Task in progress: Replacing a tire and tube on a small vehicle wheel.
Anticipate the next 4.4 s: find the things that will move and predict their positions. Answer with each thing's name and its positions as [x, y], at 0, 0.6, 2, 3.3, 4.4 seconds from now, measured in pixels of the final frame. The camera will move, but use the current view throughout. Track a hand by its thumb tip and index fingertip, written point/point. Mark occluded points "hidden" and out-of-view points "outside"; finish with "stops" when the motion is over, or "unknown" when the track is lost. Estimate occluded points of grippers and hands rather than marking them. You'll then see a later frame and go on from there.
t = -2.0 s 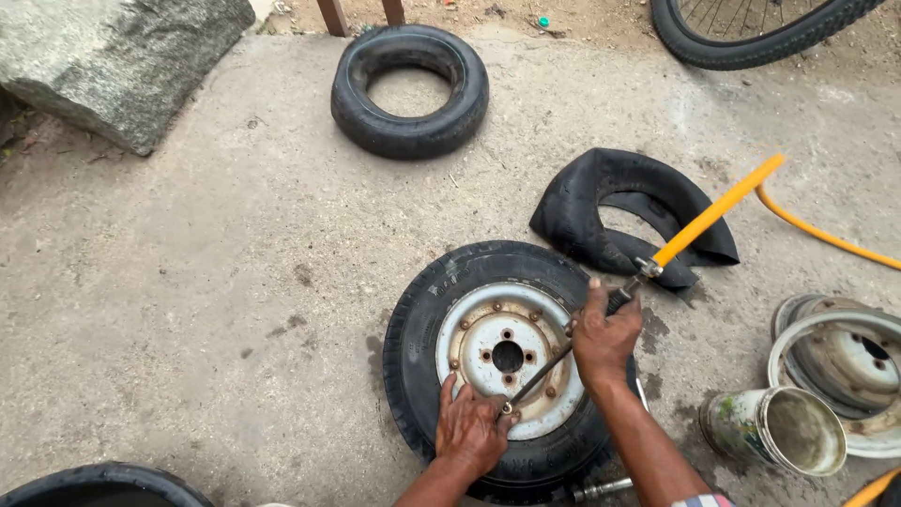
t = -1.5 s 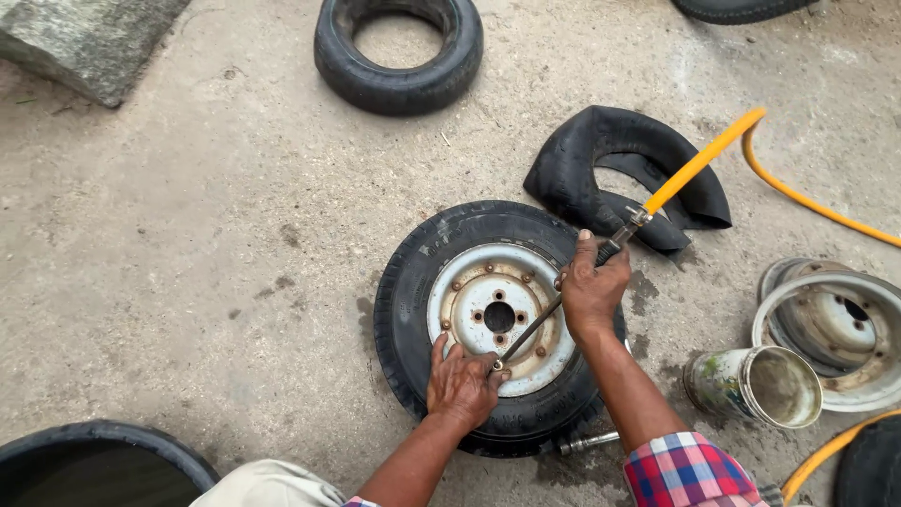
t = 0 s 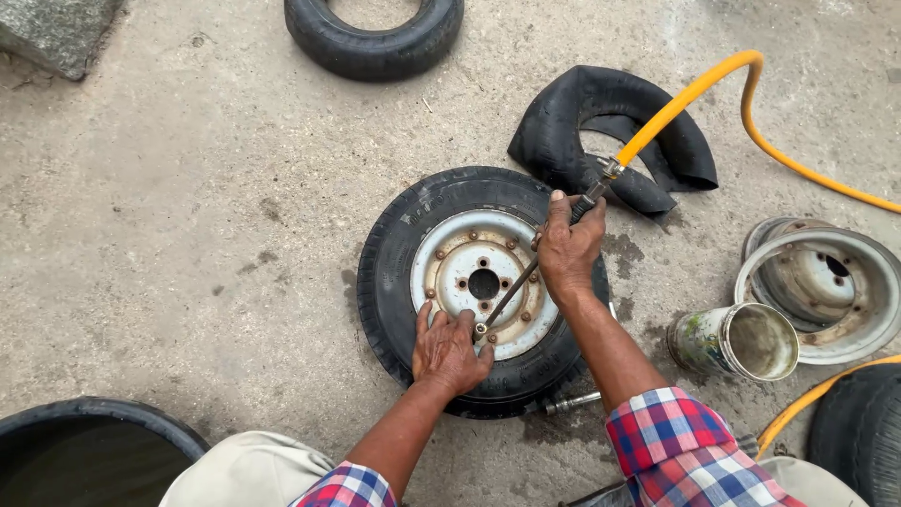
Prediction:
orange air hose with inflator nozzle: [648, 132] [644, 132] [716, 98] [669, 110] [667, 103]
left hand: [488, 347]/[468, 331] [480, 341]/[475, 328] [483, 346]/[470, 325] [499, 341]/[486, 326] [497, 342]/[485, 333]

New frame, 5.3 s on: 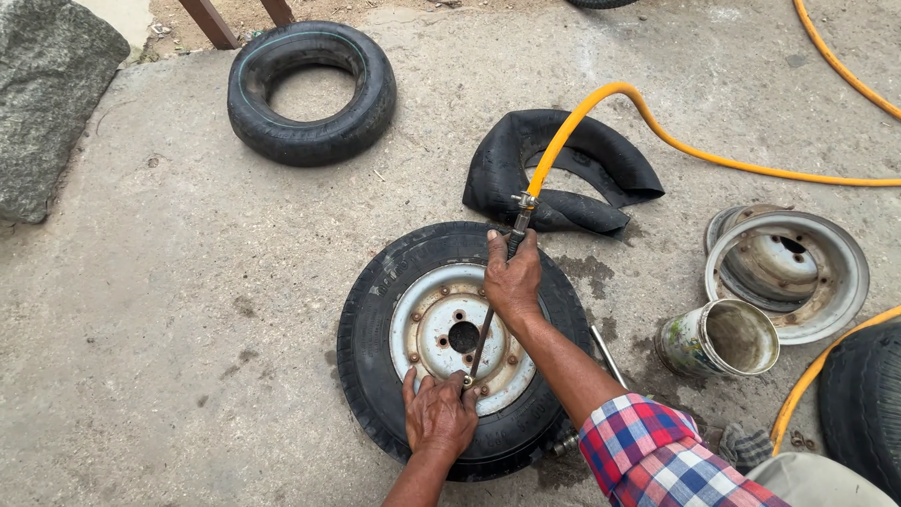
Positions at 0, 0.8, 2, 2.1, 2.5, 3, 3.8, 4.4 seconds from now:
orange air hose with inflator nozzle: [550, 154] [598, 189] [614, 283] stops
steel T-handle socket wrench: [618, 377] [618, 377] [637, 411] [651, 411] [449, 372] [444, 387] [445, 409] [456, 446]
left hand: [475, 390]/[461, 381] [478, 391]/[469, 385] [384, 342]/[373, 336] [370, 334]/[364, 326] [326, 363]/[334, 345] [363, 441]/[376, 440] [332, 310]/[342, 336] [348, 303]/[363, 324]
right hand: [493, 236]/[501, 245] [620, 284]/[636, 282] [635, 439]/[633, 412] [637, 439]/[636, 415] [442, 391]/[435, 375] [442, 412]/[436, 400] [478, 457]/[489, 450] [514, 484]/[519, 495]

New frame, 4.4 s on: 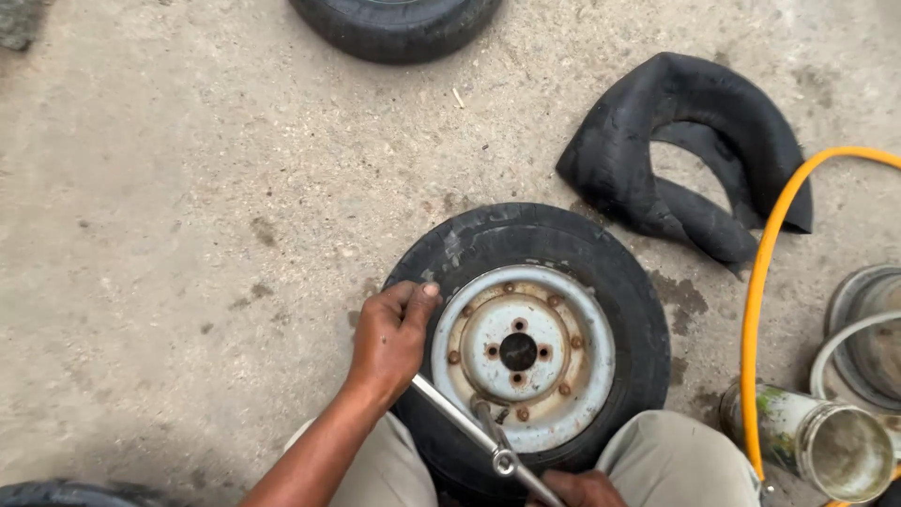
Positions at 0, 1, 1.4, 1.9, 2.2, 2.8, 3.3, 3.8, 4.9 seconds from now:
steel T-handle socket wrench: [504, 461] [500, 353] [502, 349] [478, 356] [470, 359] [469, 343] [460, 339] [475, 378] [470, 389]
left hand: [434, 284]/[442, 310] [423, 290]/[421, 286] [394, 302]/[395, 294] [370, 378]/[377, 383] [397, 422]/[410, 413] [317, 328]/[340, 348] [353, 205]/[356, 236] [423, 201]/[415, 215] [385, 384]/[383, 375]
right hand: [541, 491]/[541, 501] [484, 398]/[486, 366] [496, 367]/[499, 365] [484, 371]/[478, 368] [487, 364]/[480, 380] [517, 347]/[537, 322] [507, 390]/[534, 398] [495, 426]/[494, 421] [454, 401]/[455, 385]

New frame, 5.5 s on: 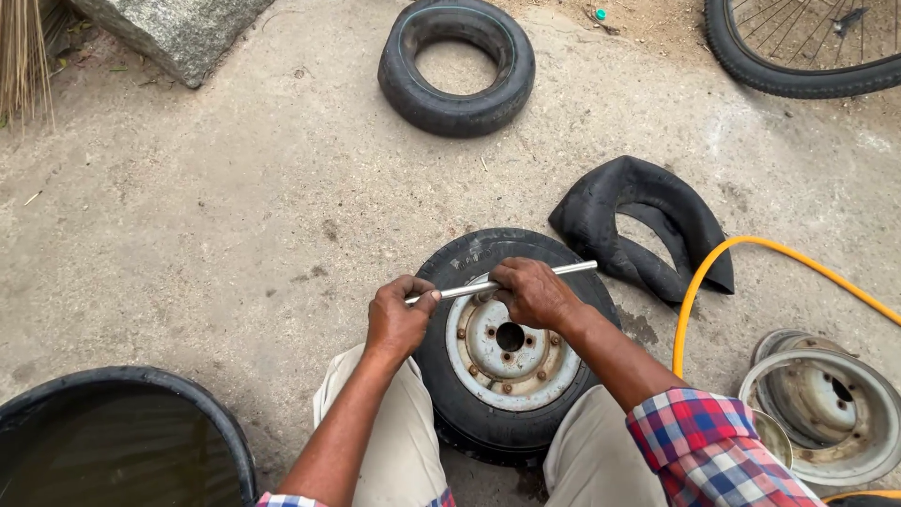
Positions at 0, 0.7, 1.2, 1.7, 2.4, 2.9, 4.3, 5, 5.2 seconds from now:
steel T-handle socket wrench: [497, 284] [488, 298] [500, 288] [479, 289] [484, 289] [492, 289] [526, 275] stops
left hand: [436, 294]/[432, 293] [451, 338]/[448, 342] [416, 297]/[428, 320] [421, 171]/[412, 193] [523, 176]/[510, 180] [468, 213]/[459, 223] [471, 265]/[462, 265] [451, 180]/[456, 209] [456, 173]/[461, 203]
right hand: [499, 293]/[495, 283] [502, 299]/[485, 292] [506, 293]/[506, 260] [518, 320]/[535, 340] [469, 348]/[458, 355] [478, 312]/[497, 274] [531, 285]/[522, 271] [556, 310]/[570, 312] [560, 314]/[563, 322]

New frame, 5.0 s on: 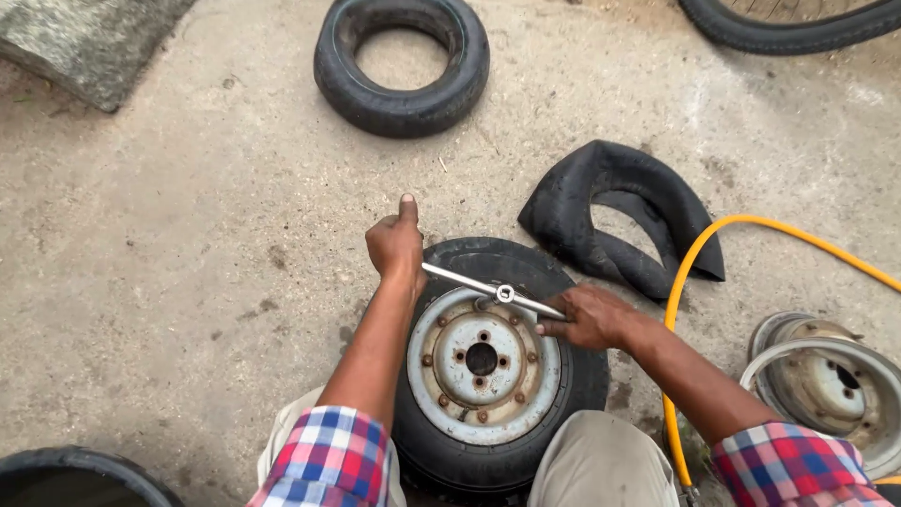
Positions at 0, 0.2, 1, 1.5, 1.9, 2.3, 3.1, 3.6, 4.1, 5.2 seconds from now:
steel T-handle socket wrench: [504, 293] [503, 297] [504, 302] [506, 308] [536, 310] [533, 312] [547, 318] [551, 327] [538, 325] [554, 362]
left hand: [405, 200]/[414, 233] [407, 194]/[415, 228] [459, 187]/[449, 211] [423, 266]/[419, 293] [460, 280]/[454, 303] [446, 297]/[455, 309] [504, 184]/[498, 197] [518, 192]/[513, 205] [513, 223]/[496, 237] [481, 385]/[479, 413]
right hand: [537, 332]/[553, 330] [540, 339]/[546, 346] [508, 345]/[517, 324] [507, 322]/[501, 324] [540, 327]/[538, 308] [536, 325]/[528, 318] [567, 355]/[587, 364] [564, 386]/[584, 414] [518, 346]/[538, 298] [566, 369]/[552, 361]

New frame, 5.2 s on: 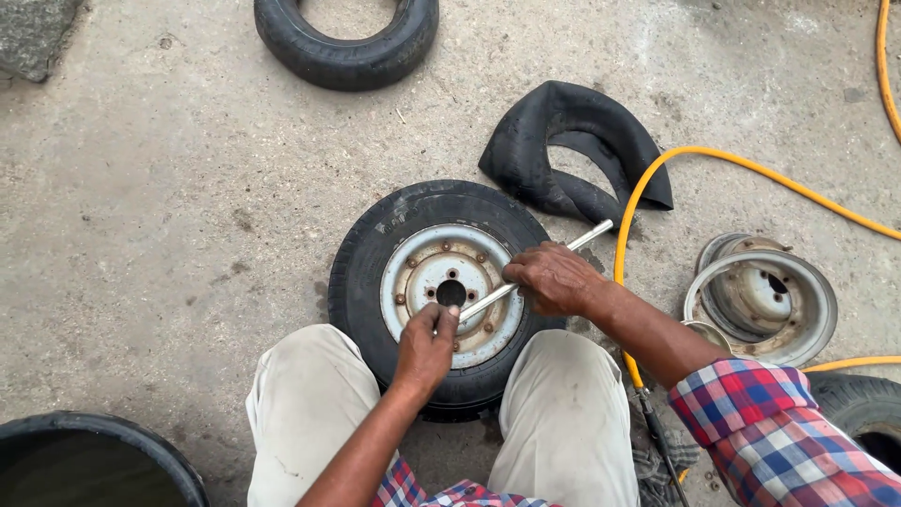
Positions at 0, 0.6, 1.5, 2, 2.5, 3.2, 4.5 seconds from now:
steel T-handle socket wrench: [517, 283] [528, 278] [536, 270] [537, 270] [527, 266] [517, 280] [520, 285]
left hand: [454, 308]/[453, 333] [430, 279]/[450, 296] [433, 191]/[436, 213] [470, 259]/[460, 280] [467, 281]/[460, 289] [454, 289]/[455, 301] [378, 299]/[369, 297]
right hand: [528, 289]/[516, 284] [552, 280]/[579, 254] [568, 283]/[606, 293] [518, 284]/[518, 248] [521, 283]/[527, 266] [517, 291]/[519, 277] [516, 297]/[515, 286]

